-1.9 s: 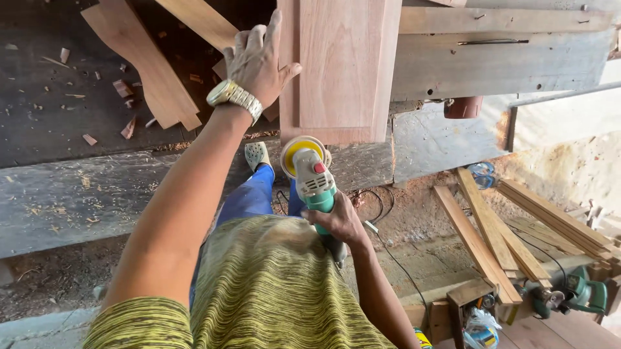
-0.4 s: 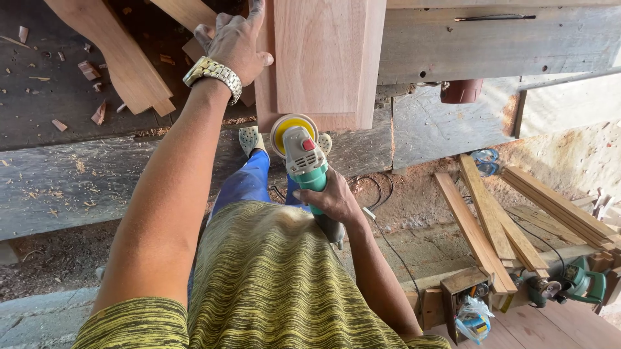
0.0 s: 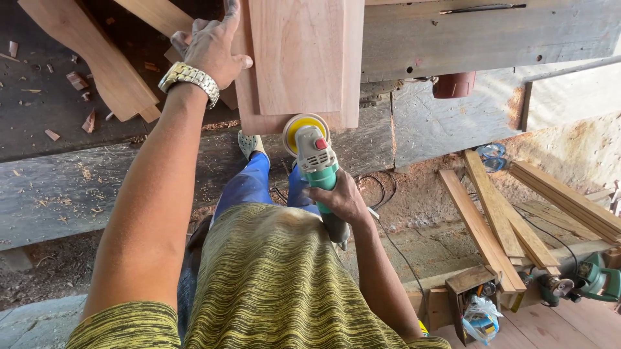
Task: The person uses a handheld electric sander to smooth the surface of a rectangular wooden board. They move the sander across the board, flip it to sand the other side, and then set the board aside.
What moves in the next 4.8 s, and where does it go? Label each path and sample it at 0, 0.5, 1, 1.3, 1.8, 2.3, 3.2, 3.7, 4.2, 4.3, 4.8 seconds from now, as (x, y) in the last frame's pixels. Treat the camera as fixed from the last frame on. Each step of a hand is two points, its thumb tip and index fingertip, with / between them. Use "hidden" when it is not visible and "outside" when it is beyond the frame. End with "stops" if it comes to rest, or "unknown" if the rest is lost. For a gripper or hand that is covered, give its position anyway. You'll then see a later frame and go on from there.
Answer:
green handheld sander with yellow disc: (319, 170) (346, 169) (351, 172) (336, 171) (297, 173) (271, 170) (326, 167) (350, 167) (323, 164) (319, 164) (296, 165)
rectangular raised wooden panel: (299, 47) (294, 47) (291, 46) (290, 44) (293, 43) (298, 36) (286, 34) (284, 33) (290, 32) (292, 31) (296, 28)
right hand: (307, 193)/(312, 179) (332, 189)/(335, 179) (338, 189)/(340, 179) (322, 189)/(325, 178) (284, 194)/(293, 180) (261, 195)/(271, 171) (312, 186)/(316, 173) (338, 185)/(337, 179) (311, 183)/(315, 173) (305, 183)/(311, 170) (283, 185)/(293, 171)

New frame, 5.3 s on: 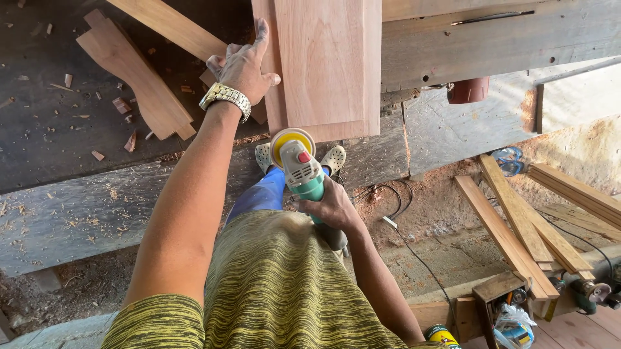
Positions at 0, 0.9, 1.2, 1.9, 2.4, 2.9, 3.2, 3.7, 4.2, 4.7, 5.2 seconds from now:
green handheld sander with yellow disc: (306, 182) (334, 179) (350, 177) (386, 178) (361, 175) (328, 176) (311, 177) (297, 179) (329, 171) (365, 168) (392, 173)
rectangular raised wooden panel: (319, 52) (312, 51) (311, 49) (307, 48) (307, 47) (311, 44) (313, 43) (314, 44) (306, 41) stops
left hand: (276, 81)/(260, 18) (271, 82)/(254, 19) (269, 82)/(252, 18) (266, 82)/(248, 18) (267, 80)/(249, 16) (269, 79)/(251, 13) (271, 78)/(253, 13) (272, 78)/(255, 14) (267, 77)/(248, 12) stops
right hand: (297, 204)/(305, 183) (324, 199)/(330, 183) (337, 196)/(341, 179) (371, 191)/(372, 185) (346, 192)/(347, 184) (317, 194)/(322, 181) (302, 198)/(309, 181) (291, 202)/(297, 176) (319, 192)/(324, 177) (352, 185)/(354, 177) (378, 185)/(380, 178)

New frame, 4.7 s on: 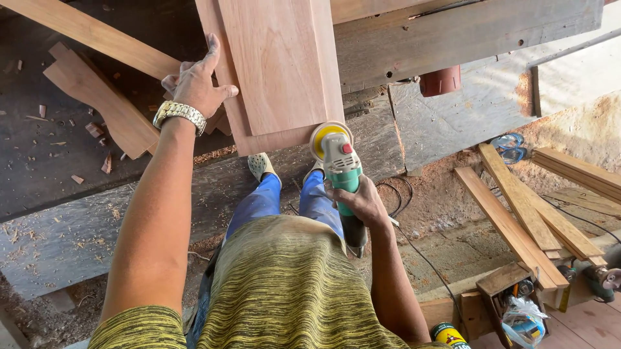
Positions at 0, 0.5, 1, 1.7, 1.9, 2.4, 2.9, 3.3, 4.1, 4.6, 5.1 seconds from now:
green handheld sander with yellow disc: (343, 175) (371, 178) (335, 177) (282, 184) (280, 184) (295, 181) (331, 174) (301, 180) (258, 193) (292, 181) (329, 173)
right hand: (331, 194)/(335, 185) (356, 192)/(361, 185) (322, 195)/(325, 189) (272, 206)/(281, 192) (271, 209)/(279, 196) (284, 204)/(291, 190) (316, 192)/(320, 186) (289, 199)/(297, 189) (251, 219)/(258, 194) (280, 203)/(287, 190) (315, 192)/(320, 182)

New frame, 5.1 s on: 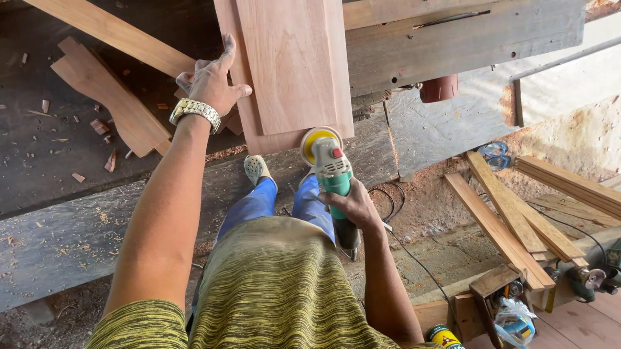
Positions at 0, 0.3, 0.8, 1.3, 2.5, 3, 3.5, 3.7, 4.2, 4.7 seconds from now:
green handheld sander with yellow disc: (335, 178) (362, 175) (379, 175) (342, 176) (372, 142) (371, 164) (353, 192) (322, 192) (255, 179) (254, 175)
left hand: (250, 94)/(228, 36) (252, 94)/(229, 35) (251, 93)/(230, 35) (249, 91)/(226, 31) (245, 91)/(222, 33) (245, 90)/(221, 32) (244, 87)/(222, 31) (241, 81)/(230, 35) (236, 75)/(233, 34) (235, 76)/(231, 35)
right hand: (322, 197)/(325, 187) (349, 192)/(350, 184) (367, 189)/(368, 184) (336, 197)/(336, 181) (362, 161)/(363, 154) (365, 185)/(365, 178) (350, 214)/(352, 200) (319, 216)/(320, 199) (246, 206)/(254, 178) (245, 200)/(254, 178)

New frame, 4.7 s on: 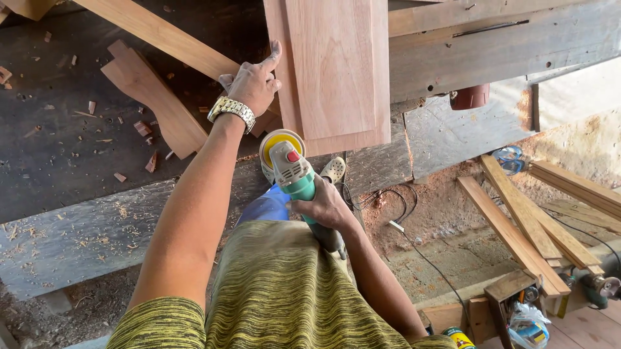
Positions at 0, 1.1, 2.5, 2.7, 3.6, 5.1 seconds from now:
green handheld sander with yellow disc: (297, 181) (340, 174) (453, 135) (458, 130) (457, 132) (458, 123)
rectangular raised wooden panel: (330, 58) (328, 52) outside outside (304, 40) (310, 7)
left hand: (277, 83)/(277, 42) (278, 84)/(277, 40) (298, 157)/(303, 163) (306, 151)/(313, 154) (248, 188)/(252, 184) (210, 150)/(208, 148)
right hand: (290, 206)/(296, 185) (327, 193)/(329, 184) (439, 150)/(438, 147) (445, 146)/(444, 140) (448, 151)/(443, 138) (448, 140)/(444, 131)

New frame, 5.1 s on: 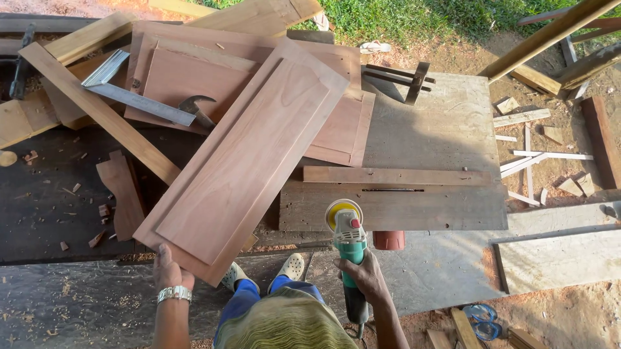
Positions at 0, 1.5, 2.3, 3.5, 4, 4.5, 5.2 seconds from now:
green handheld sander with yellow disc: (350, 248) (351, 228) (348, 257) (343, 268) (360, 243) (349, 218) (328, 223)
rectangular raised wooden panel: (244, 160) (132, 235) stops
left hand: (162, 244)/(165, 242) (338, 302)/(337, 257) (304, 297)/(314, 268) (293, 302)/(301, 284) (310, 277)/(313, 262) (329, 249)/(340, 246) (312, 287)/(323, 257)
right hand: (338, 261)/(344, 253) (343, 230)/(342, 231) (351, 246)/(347, 238) (352, 256)/(345, 250) unknown

